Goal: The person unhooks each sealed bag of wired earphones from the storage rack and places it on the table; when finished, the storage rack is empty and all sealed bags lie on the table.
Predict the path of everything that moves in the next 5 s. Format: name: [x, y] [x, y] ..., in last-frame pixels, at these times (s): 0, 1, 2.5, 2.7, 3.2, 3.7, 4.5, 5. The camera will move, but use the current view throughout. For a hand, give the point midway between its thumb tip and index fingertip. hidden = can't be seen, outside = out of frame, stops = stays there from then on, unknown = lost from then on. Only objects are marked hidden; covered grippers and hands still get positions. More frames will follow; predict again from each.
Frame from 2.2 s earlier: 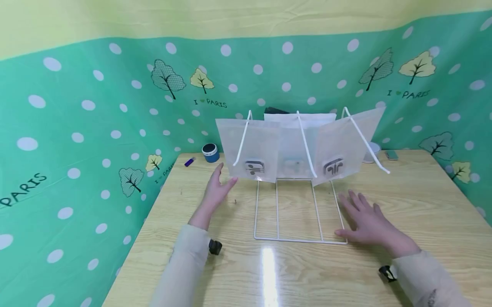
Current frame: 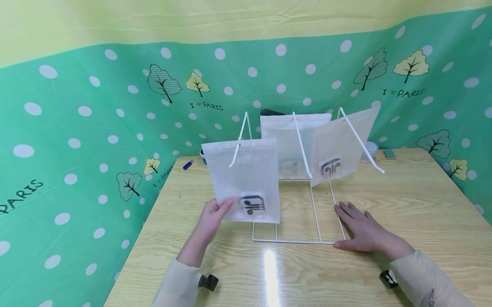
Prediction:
sealed white bag with black earphones: [244, 181] [228, 212] [229, 202] [232, 203] [233, 205] [231, 202] stops
left hand: [231, 201] [210, 228] [208, 214] [210, 214] [208, 216] [203, 205] [259, 180] [267, 171]

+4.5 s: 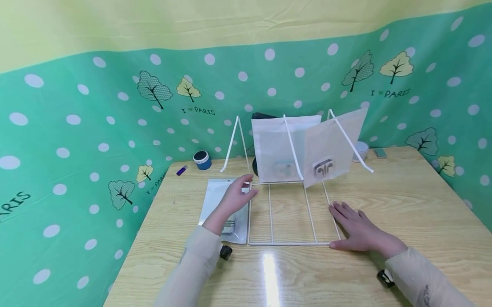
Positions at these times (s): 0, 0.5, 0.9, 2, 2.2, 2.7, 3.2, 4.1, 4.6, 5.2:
sealed white bag with light blue earphones: [282, 150] [283, 150] [284, 149] [283, 151] [283, 150] [284, 152] [285, 156] [295, 186] [298, 208] [279, 213]
left hand: [253, 182] [261, 174] [267, 173] [261, 174] [259, 174] [270, 173] [271, 176] [271, 210] [270, 228] [244, 229]

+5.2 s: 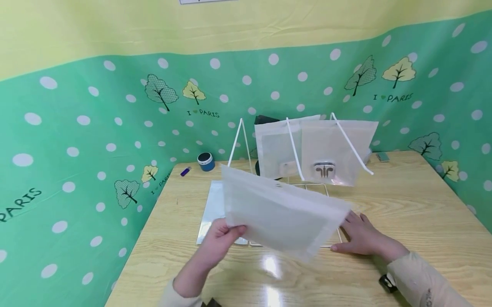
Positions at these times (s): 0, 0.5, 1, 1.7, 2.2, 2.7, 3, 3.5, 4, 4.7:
sealed white bag with light blue earphones: [281, 212] [176, 173] [143, 173] [173, 210] [179, 213] stops
left hand: [246, 228] [170, 205] [134, 204] [148, 221] [155, 222] [151, 224] [163, 213] [229, 216] [254, 232] unknown

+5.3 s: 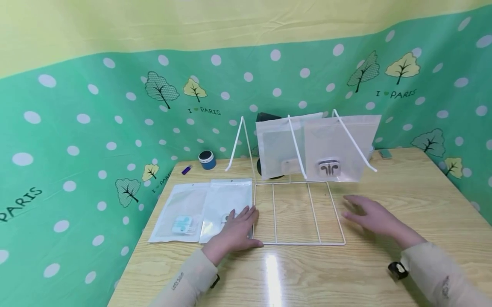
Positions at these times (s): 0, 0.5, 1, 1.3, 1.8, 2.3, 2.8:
sealed white bag with black earphones: [338, 148] [338, 148] [338, 149] [338, 150] [341, 157] [347, 168] [360, 183]
right hand: [344, 206] [361, 170] [350, 158] [348, 157] [354, 166] [361, 179] [371, 193]

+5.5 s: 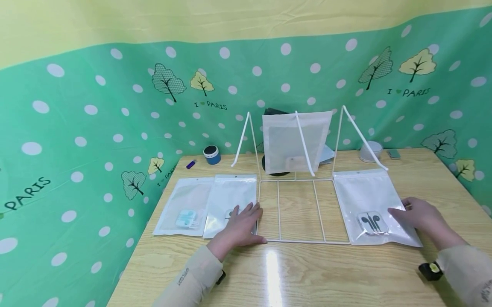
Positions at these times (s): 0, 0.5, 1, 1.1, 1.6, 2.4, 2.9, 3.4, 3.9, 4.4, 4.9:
sealed white bag with black earphones: [373, 208] [363, 215] stops
sealed white bag with pale pink earphones: [295, 142] [295, 142] [295, 142] [295, 142] [295, 142] [295, 143] [298, 149] [303, 164] [309, 179] [315, 190] [321, 199]
right hand: [399, 209] [382, 185] [343, 168] [336, 166] [319, 155] [308, 155] [312, 159] [323, 172] [331, 186] [338, 196] [346, 203]

